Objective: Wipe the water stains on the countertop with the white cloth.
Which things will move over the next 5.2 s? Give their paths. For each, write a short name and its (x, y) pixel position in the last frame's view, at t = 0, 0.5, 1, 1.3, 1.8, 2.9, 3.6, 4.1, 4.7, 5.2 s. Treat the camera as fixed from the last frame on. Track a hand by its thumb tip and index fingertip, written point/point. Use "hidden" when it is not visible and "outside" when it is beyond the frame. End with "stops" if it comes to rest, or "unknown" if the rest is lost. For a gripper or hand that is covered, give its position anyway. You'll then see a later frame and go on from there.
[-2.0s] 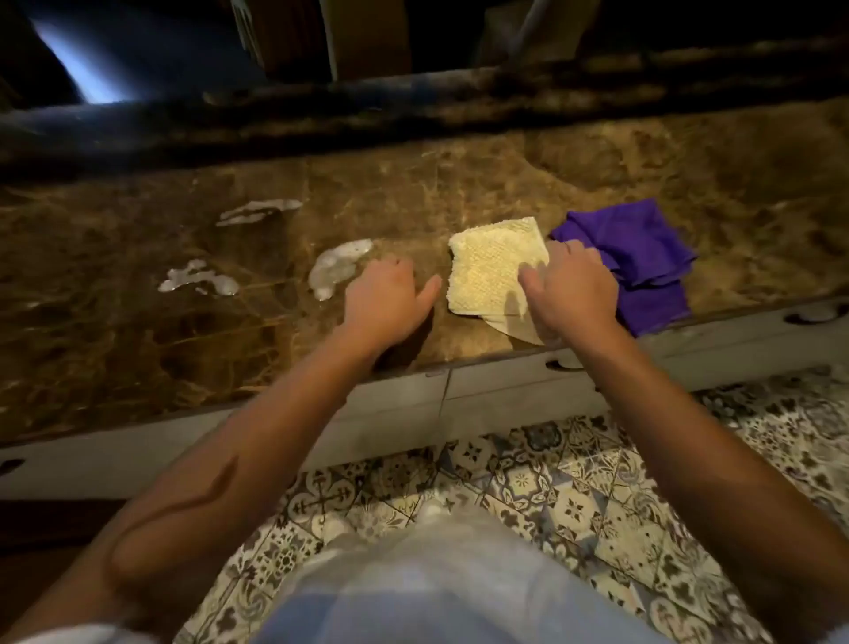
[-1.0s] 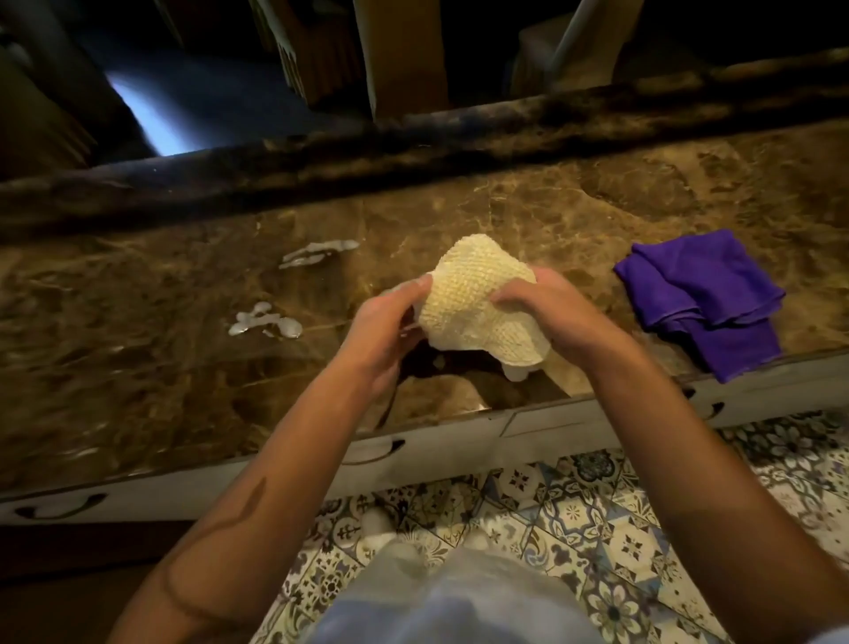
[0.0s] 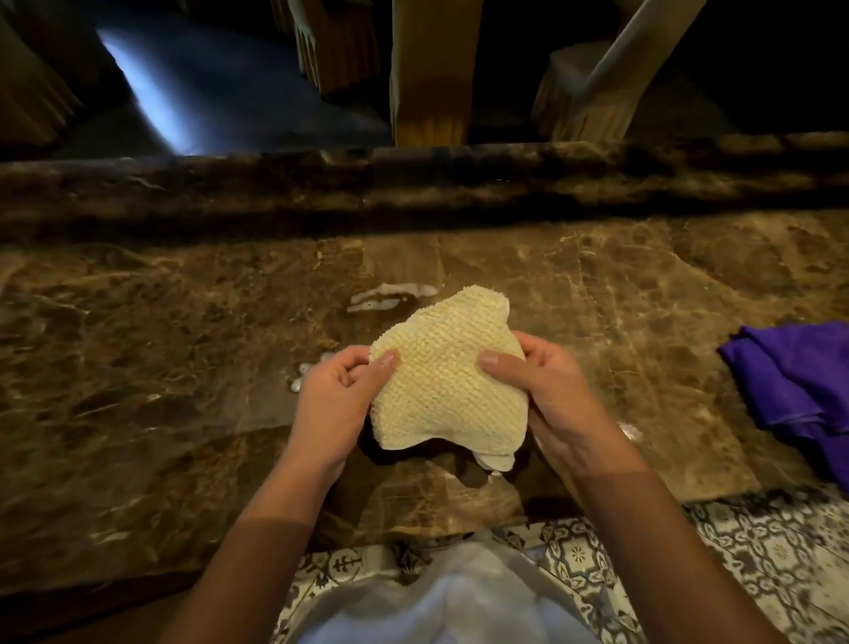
pale yellow-white cloth: (446, 377) (525, 324) (517, 380) (491, 293) (453, 366) (406, 350) (381, 267) (391, 402) (333, 286) (340, 390)
left hand: (391, 358)/(399, 360) (273, 322)/(265, 306) (248, 325)/(222, 295) (248, 325)/(223, 294) (246, 326)/(221, 297) (216, 355)/(204, 323) (207, 366)/(193, 332) stops
right hand: (481, 361)/(471, 339) (528, 358)/(531, 339) (471, 384)/(482, 345) (450, 290)/(462, 261) (416, 378)/(414, 341) (376, 360)/(387, 319) (354, 271)/(359, 247) (386, 409)/(367, 388) (297, 302)/(311, 269) (315, 420)/(300, 389)

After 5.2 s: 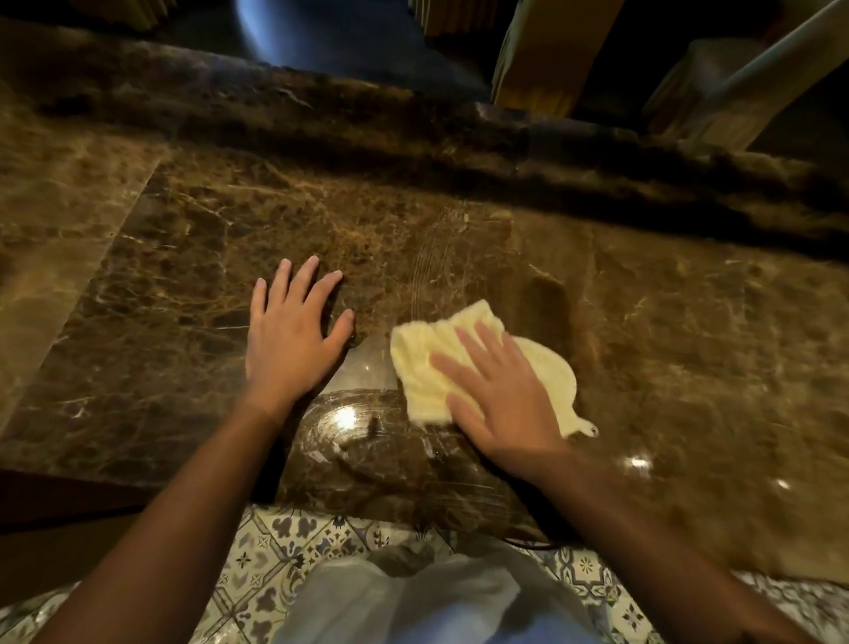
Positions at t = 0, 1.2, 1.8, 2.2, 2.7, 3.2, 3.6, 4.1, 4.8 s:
pale yellow-white cloth: (480, 370) (554, 365) (488, 364) (547, 440) (519, 255) (428, 286) (536, 306) (499, 411) (430, 374)
left hand: (346, 312)/(332, 273) (345, 311)/(331, 274) (345, 313)/(330, 276) (318, 351)/(302, 308) (316, 347)/(300, 306) (318, 345)/(298, 304) (316, 344)/(298, 305) (313, 347)/(296, 308) (329, 358)/(314, 318)
right hand: (453, 396)/(438, 359) (526, 379)/(517, 336) (451, 387)/(456, 338) (499, 463)/(509, 405) (486, 265)/(502, 234) (403, 311)/(395, 278) (509, 318)/(511, 282) (490, 440)/(473, 396) (432, 384)/(425, 354)

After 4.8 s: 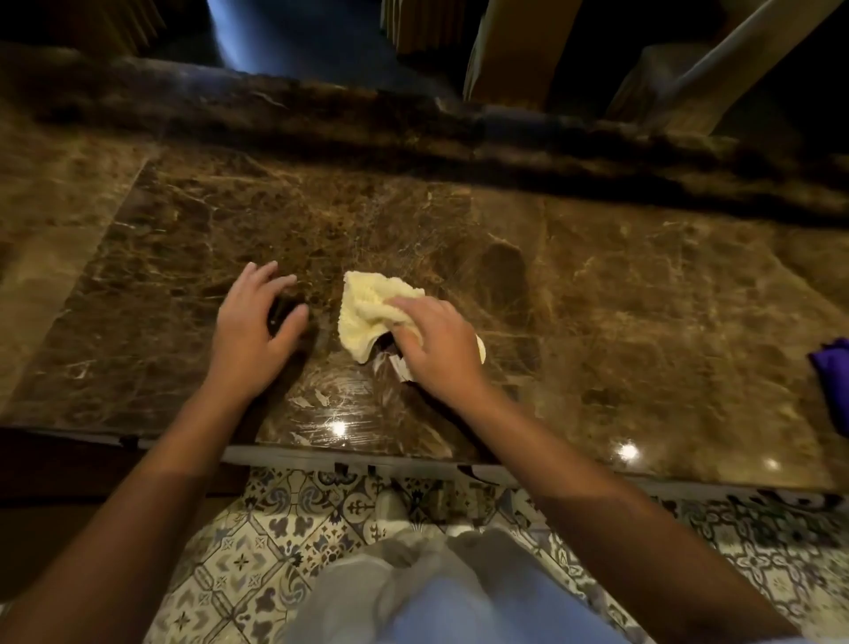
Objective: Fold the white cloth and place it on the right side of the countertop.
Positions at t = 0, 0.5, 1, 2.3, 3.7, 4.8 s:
pale yellow-white cloth: (398, 321) (535, 337) (557, 369) (556, 400) (392, 269) (337, 383)
left hand: (307, 310)/(294, 281) (494, 302)/(486, 274) (543, 282)/(552, 307) (508, 333)/(479, 303) (249, 307)/(222, 277) (206, 325)/(209, 295)
right hand: (400, 329)/(394, 305) (574, 257)/(529, 291) (584, 385)/(580, 353) (588, 354)/(600, 306) (376, 289)/(349, 272) (314, 419)/(294, 392)

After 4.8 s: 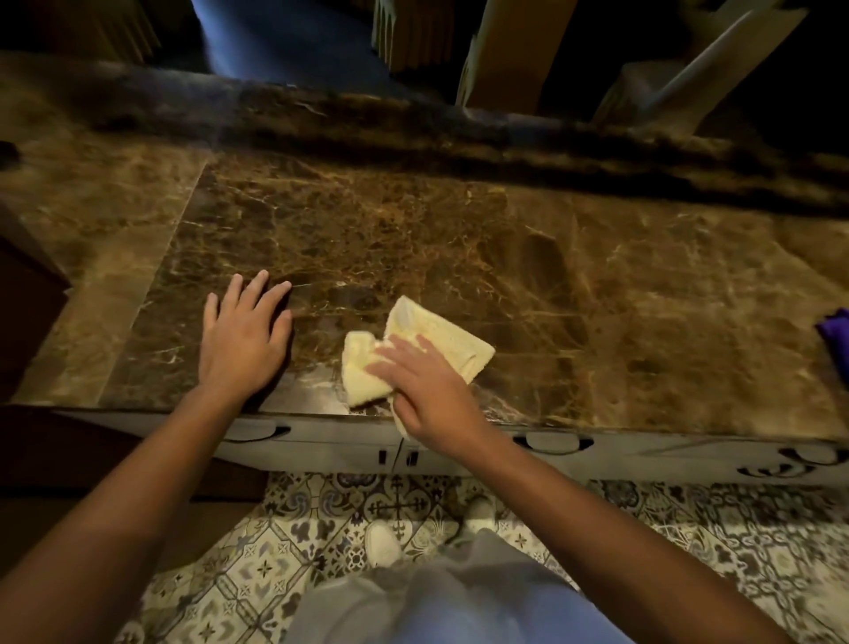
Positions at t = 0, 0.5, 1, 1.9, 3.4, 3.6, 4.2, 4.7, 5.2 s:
pale yellow-white cloth: (414, 359) (490, 246) (396, 375) (510, 404) outside outside outside (822, 362) (776, 361)
left hand: (285, 312)/(282, 285) (287, 314)/(280, 286) (287, 313)/(280, 284) (507, 387)/(513, 377) outside outside outside (773, 326)/(770, 337) (732, 330)/(694, 340)
right hand: (397, 391)/(374, 369) (498, 231)/(481, 217) (399, 370)/(372, 362) (538, 381)/(515, 346) outside outside outside outside/(845, 347) (815, 333)/(826, 350)

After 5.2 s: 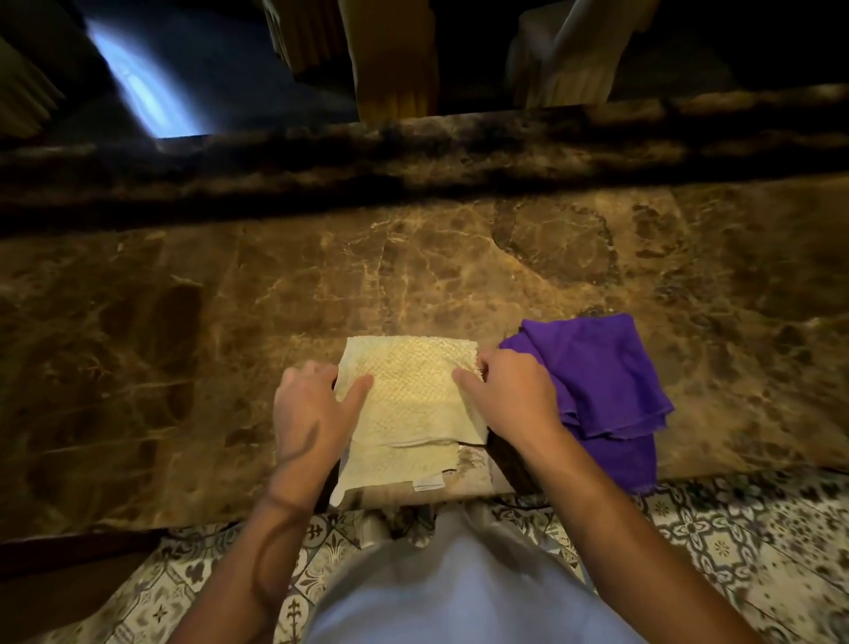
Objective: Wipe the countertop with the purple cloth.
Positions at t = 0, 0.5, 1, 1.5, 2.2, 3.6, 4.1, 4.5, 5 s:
purple cloth: (597, 390) (597, 390) (579, 407) (549, 355) (101, 586) outside (116, 443) (141, 323) (104, 258)
left hand: (366, 371)/(344, 384) (462, 347)/(440, 331) (563, 367)/(539, 350) (525, 330)/(533, 324) (57, 576)/(63, 547) outside outside outside outside
right hand: (458, 364)/(480, 380) (603, 325)/(615, 317) (597, 370)/(627, 371) (573, 334)/(579, 313) (115, 592)/(133, 551) outside (44, 482)/(106, 431) (106, 355)/(135, 314) (47, 274)/(99, 242)

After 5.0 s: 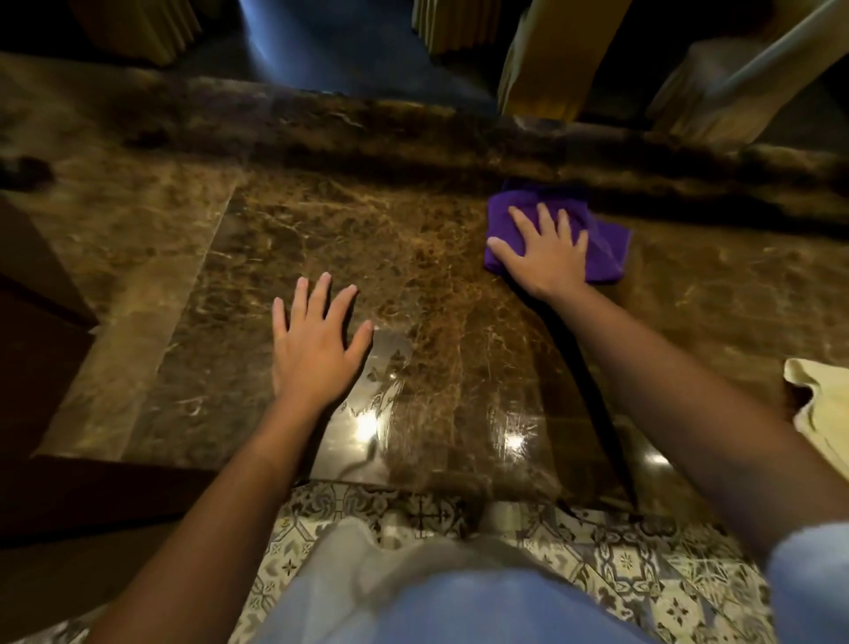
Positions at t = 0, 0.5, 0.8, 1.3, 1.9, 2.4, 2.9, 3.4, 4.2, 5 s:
purple cloth: (553, 236) (552, 396) (607, 461) (598, 331) (550, 275) (497, 444) (481, 227) (416, 334) (427, 257) (350, 529)
left hand: (366, 322)/(347, 287) (362, 328)/(344, 292) (363, 328)/(344, 293) (362, 328)/(341, 295) (362, 328)/(343, 294) (282, 388)/(264, 343) (268, 382)/(255, 347) (269, 385)/(255, 346) (250, 396)/(240, 349) (264, 433)/(263, 391)
right hand: (493, 241)/(512, 215) (498, 435)/(503, 379) (535, 496)/(551, 436) (533, 348)/(554, 309) (495, 276)/(516, 251) (428, 468)/(450, 415) (428, 241)/(447, 212) (363, 371)/(371, 325) (358, 266)/(395, 238) (336, 551)/(347, 505)

